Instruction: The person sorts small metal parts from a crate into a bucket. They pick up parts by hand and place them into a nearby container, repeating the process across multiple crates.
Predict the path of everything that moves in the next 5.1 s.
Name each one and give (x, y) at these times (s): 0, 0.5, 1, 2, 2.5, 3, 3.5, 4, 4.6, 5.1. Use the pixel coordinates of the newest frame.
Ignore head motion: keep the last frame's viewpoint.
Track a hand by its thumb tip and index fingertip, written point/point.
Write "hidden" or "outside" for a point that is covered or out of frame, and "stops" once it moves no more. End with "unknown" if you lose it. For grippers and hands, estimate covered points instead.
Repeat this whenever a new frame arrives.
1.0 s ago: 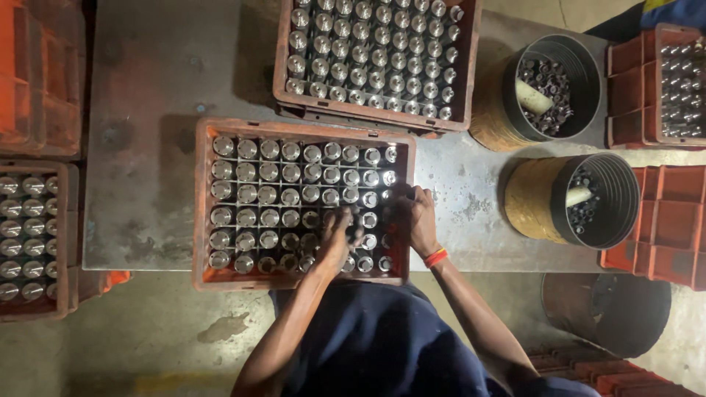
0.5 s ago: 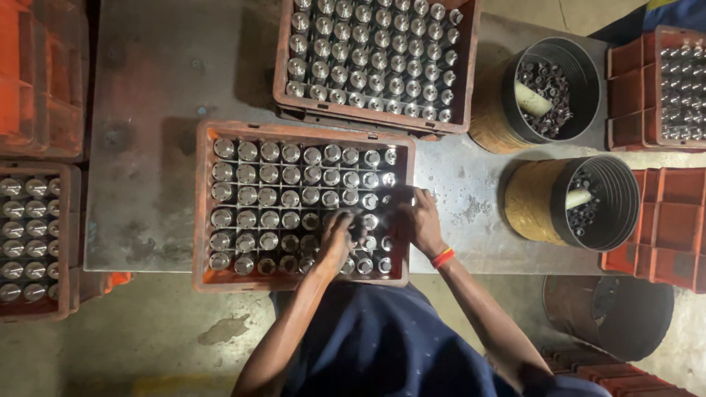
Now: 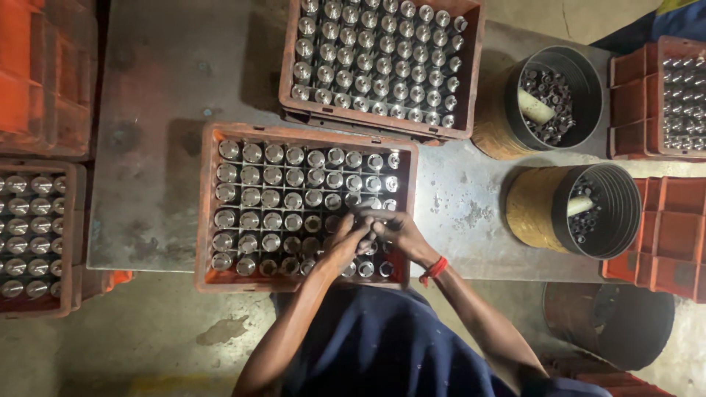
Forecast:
cream plastic cylindrical rod: (579, 205) (579, 205) (579, 205) (573, 206) (593, 200) (421, 233) (380, 272) (397, 269) (405, 253) (403, 232)
left hand: (366, 220)/(369, 208) (350, 211)/(360, 210) (339, 220)/(344, 218) (203, 190)/(191, 205) (199, 186)/(185, 201) (210, 187)/(202, 195) (224, 192)/(212, 197) stops
right hand: (379, 218)/(374, 210) (405, 167)/(400, 164) (392, 187)/(394, 180) (569, 200)/(609, 204) (581, 193)/(611, 193) (433, 213)/(416, 203) (381, 283)/(391, 256) (381, 273)/(394, 252) (389, 264)/(397, 253) (390, 241)/(400, 225)

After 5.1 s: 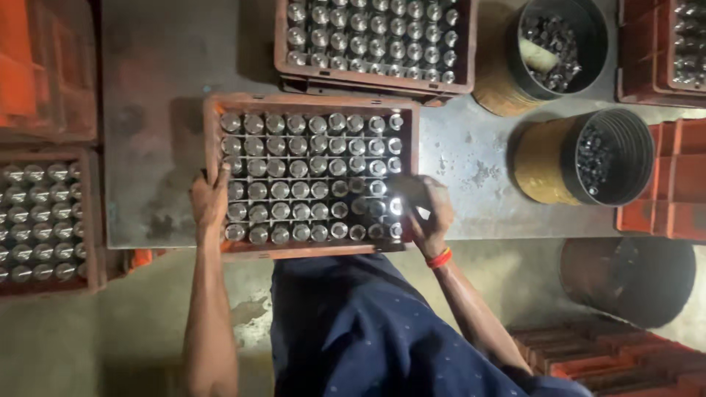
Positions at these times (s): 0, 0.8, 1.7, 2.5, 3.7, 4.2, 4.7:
cream plastic cylindrical rod: (409, 187) (423, 149) (386, 120) (348, 118) (372, 112) (378, 157) (372, 185)
left hand: (228, 166)/(216, 175) (230, 167)/(219, 178) (230, 168)/(218, 178) (238, 167)/(227, 177) (244, 163)/(232, 173) stops
right hand: (398, 204)/(406, 186) (405, 153)/(416, 133) (388, 121)/(396, 101) (346, 115)/(350, 89) (364, 126)/(371, 102) (380, 161)/(386, 140) (376, 187)/(382, 166)

